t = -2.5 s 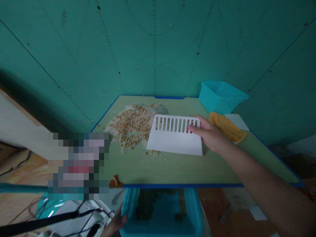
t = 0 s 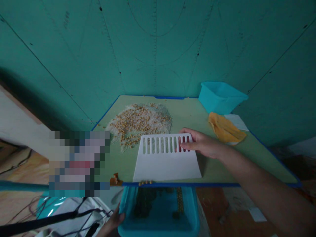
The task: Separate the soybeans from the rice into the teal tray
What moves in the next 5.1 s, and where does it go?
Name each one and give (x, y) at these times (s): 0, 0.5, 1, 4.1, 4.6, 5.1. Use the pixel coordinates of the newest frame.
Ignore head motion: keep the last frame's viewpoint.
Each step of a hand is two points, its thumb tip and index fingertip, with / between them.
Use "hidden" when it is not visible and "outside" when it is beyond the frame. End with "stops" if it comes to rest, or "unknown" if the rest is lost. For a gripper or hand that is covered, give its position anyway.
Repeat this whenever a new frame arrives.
white slotted plastic scraper: (167, 157) (169, 166) (180, 140) (155, 130) (153, 134) (150, 137)
right hand: (180, 147)/(180, 141) (184, 156)/(183, 148) (194, 136)/(198, 131) (166, 120)/(168, 117) (165, 123)/(167, 120) (163, 126)/(165, 123)

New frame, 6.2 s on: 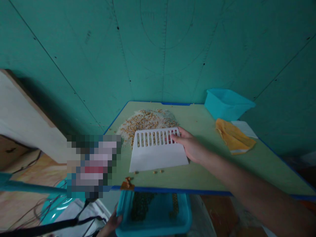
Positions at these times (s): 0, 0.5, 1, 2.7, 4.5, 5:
white slotted plastic scraper: (159, 149) (158, 151) (159, 155) (163, 163) stops
shallow teal tray with beans: hidden (155, 213) (153, 216) hidden (160, 220) (163, 222)
right hand: (170, 136)/(170, 132) (169, 137)/(169, 133) (169, 140)/(169, 135) (170, 148)/(168, 151) stops

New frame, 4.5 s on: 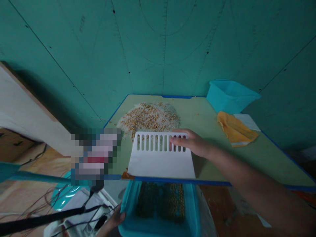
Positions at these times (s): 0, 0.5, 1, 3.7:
white slotted plastic scraper: (162, 155) (161, 155) (162, 155) (170, 130)
left hand: (121, 210)/(126, 190) (123, 212)/(128, 205) (122, 215)/(125, 197) (127, 210)/(131, 197)
right hand: (168, 141)/(168, 143) (168, 141)/(169, 143) (169, 141)/(168, 143) (182, 124)/(181, 118)

